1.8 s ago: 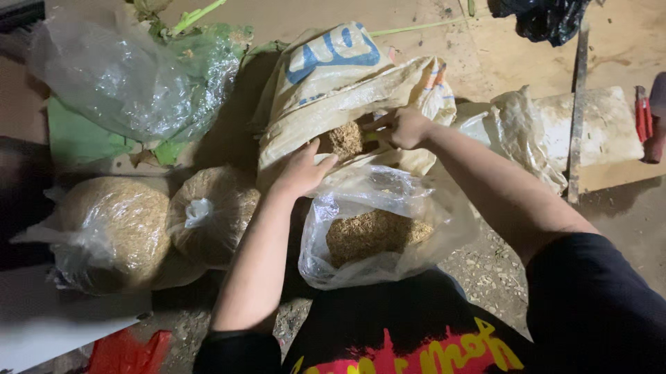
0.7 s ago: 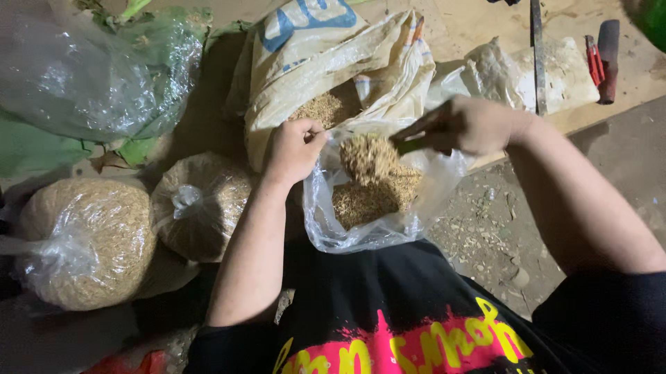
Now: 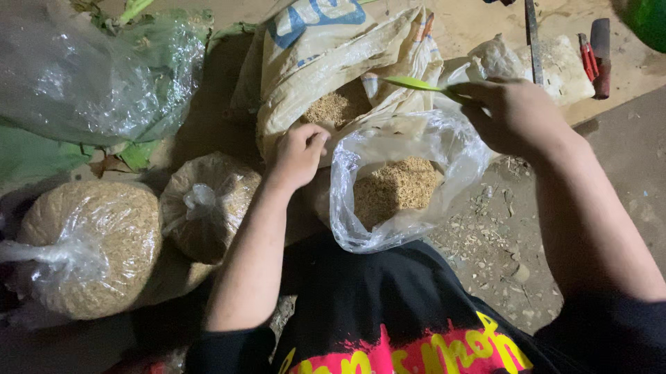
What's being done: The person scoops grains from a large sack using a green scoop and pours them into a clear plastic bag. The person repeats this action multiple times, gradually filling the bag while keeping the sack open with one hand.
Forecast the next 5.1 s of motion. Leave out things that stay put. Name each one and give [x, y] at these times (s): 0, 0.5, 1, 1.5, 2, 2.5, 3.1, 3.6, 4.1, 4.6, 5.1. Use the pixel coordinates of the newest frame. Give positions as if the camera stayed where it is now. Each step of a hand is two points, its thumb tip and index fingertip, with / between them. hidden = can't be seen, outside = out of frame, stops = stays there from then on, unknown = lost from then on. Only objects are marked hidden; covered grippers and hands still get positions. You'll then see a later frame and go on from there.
green plastic scoop: [421, 85] [335, 86] hidden hidden hidden [333, 105] [362, 94] [380, 80] [390, 148] [395, 119] [345, 98]
cream woven grain sack with blue logo: [338, 75] [353, 45] [347, 53] [337, 73] [324, 79] [336, 66] [347, 66] [340, 64] [340, 64] [340, 64] [336, 54]
open clear plastic bag of grain: [401, 185] [401, 185] [401, 185] [401, 185] [401, 185] [401, 185] [401, 185] [401, 185] [368, 187] [368, 188] [380, 187]
left hand: [325, 135]/[326, 134] [334, 78]/[322, 22] [326, 123]/[309, 58] [325, 142]/[300, 104] [324, 149]/[289, 106] [320, 127]/[295, 89] [322, 104]/[297, 72] [327, 110]/[313, 91] [325, 188]/[305, 189] [310, 186]/[294, 203] [316, 104]/[310, 90]
right hand: [463, 101]/[449, 88] [357, 102]/[353, 100] [375, 73]/[373, 71] [366, 104]/[365, 102] [344, 121]/[342, 124] [346, 107]/[338, 109] [385, 87]/[373, 86] [409, 76]/[394, 74] [421, 141]/[407, 143] [435, 115]/[420, 111] [362, 103]/[358, 91]

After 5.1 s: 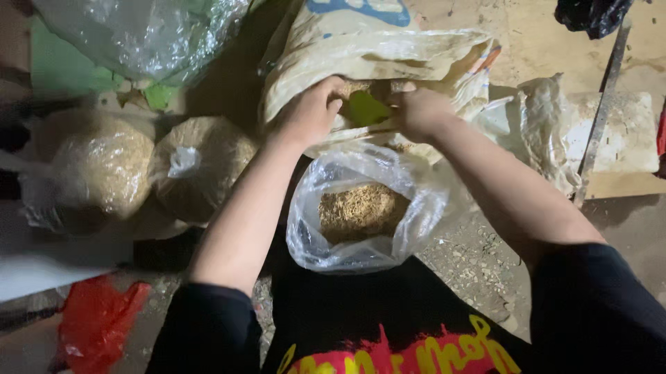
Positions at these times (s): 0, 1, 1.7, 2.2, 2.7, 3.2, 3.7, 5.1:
green plastic scoop: [373, 107] [357, 121] [375, 114] [396, 106] [414, 90] [399, 177] [427, 93] [376, 115]
cream woven grain sack with blue logo: [369, 62] [362, 74] [365, 75] [382, 71] [376, 71] [376, 71] [376, 71] [369, 74]
open clear plastic bag of grain: [361, 210] [361, 210] [361, 210] [361, 210] [376, 205] [372, 204] [381, 203] [365, 214]
left hand: [338, 106]/[338, 90] [331, 144]/[321, 101] [333, 119]/[317, 110] [338, 109]/[324, 67] [343, 171]/[336, 148] [342, 135]/[332, 141] [336, 121]/[336, 113] [347, 120]/[325, 88]
right hand: [388, 118]/[389, 104] [369, 127]/[368, 123] [394, 116]/[387, 111] [421, 106]/[411, 101] [441, 89]/[427, 84] [441, 175]/[424, 174] [465, 111]/[448, 100] [386, 123]/[379, 115]

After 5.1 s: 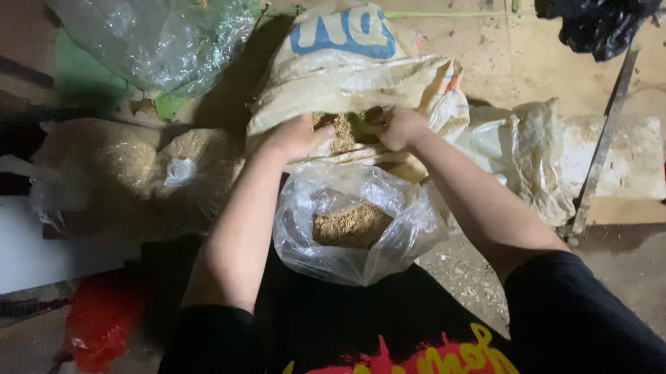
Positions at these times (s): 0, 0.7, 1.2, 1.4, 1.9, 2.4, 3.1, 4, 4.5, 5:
green plastic scoop: [367, 125] [393, 138] [373, 179] [377, 212] [384, 203] [379, 218] [361, 205] [373, 127] [368, 128] [364, 128]
cream woven grain sack with blue logo: [356, 85] [355, 96] [355, 96] [355, 96] [355, 96] [355, 96] [355, 96] [350, 84] [347, 73] [356, 93]
open clear plastic bag of grain: [354, 223] [368, 225] [362, 214] [365, 216] [361, 210] [364, 213] [363, 219] [359, 210] stops
left hand: [334, 131]/[313, 97] [310, 148]/[307, 142] [293, 195]/[293, 194] [284, 193]/[290, 196] [291, 210]/[286, 187] [292, 209]/[296, 176] [311, 210]/[327, 166] [318, 145]/[310, 84] [321, 151]/[307, 79] [315, 158]/[305, 106]
right hand: [377, 133]/[372, 124] [414, 140]/[404, 137] [417, 192]/[398, 182] [406, 228]/[396, 213] [416, 240]/[411, 223] [414, 247]/[401, 232] [391, 217]/[385, 213] [402, 132]/[397, 131] [389, 101]/[390, 97] [365, 128]/[369, 132]

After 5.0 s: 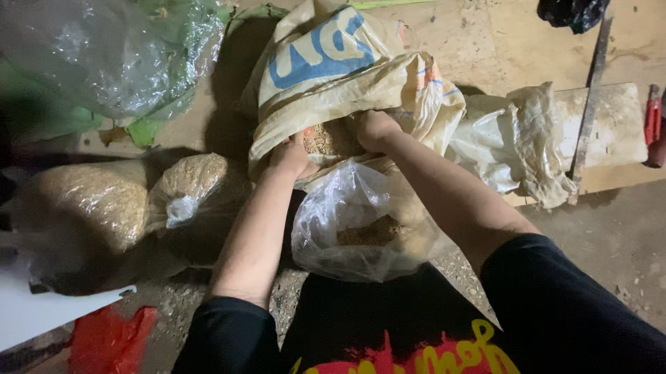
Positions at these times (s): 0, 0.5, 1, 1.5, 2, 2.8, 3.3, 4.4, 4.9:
green plastic scoop: [361, 132] [356, 131] [370, 130] [406, 139] [424, 227] [438, 151] [364, 123] [344, 134] [358, 130]
cream woven grain sack with blue logo: [349, 96] [355, 97] [342, 97] [347, 100] [347, 100] [347, 100] [339, 86] [336, 94] [335, 89]
open clear plastic bag of grain: [364, 223] [364, 223] [364, 223] [382, 223] [378, 241] [379, 243] [362, 228] stops
left hand: [316, 168]/[298, 115] [328, 163]/[307, 115] [335, 160]/[322, 144] [331, 193]/[327, 190] [328, 207]/[327, 202] [302, 202]/[301, 200] [320, 173]/[296, 122] [321, 174]/[301, 139] [316, 125]/[303, 124]
right hand: [361, 129]/[365, 132] [369, 138]/[370, 137] [394, 133]/[389, 126] [442, 143]/[425, 136] [453, 233]/[437, 223] [471, 166]/[461, 151] [381, 134]/[387, 136] [350, 140]/[347, 132] [380, 137]/[368, 134]

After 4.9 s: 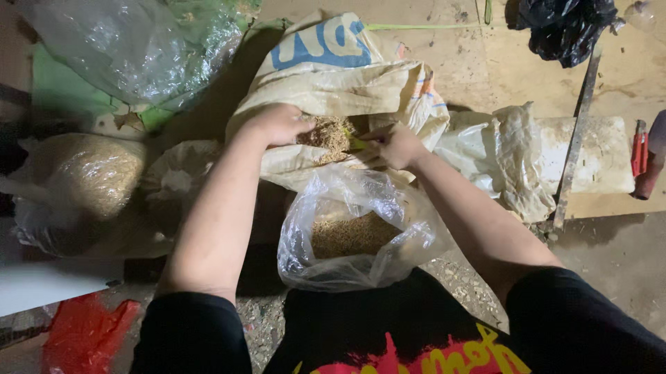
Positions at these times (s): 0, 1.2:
green plastic scoop: [351, 138] [371, 215]
cream woven grain sack with blue logo: [333, 99] [353, 118]
left hand: [313, 130]/[302, 129] [317, 217]/[294, 196]
right hand: [370, 146]/[360, 143] [412, 221]/[399, 210]

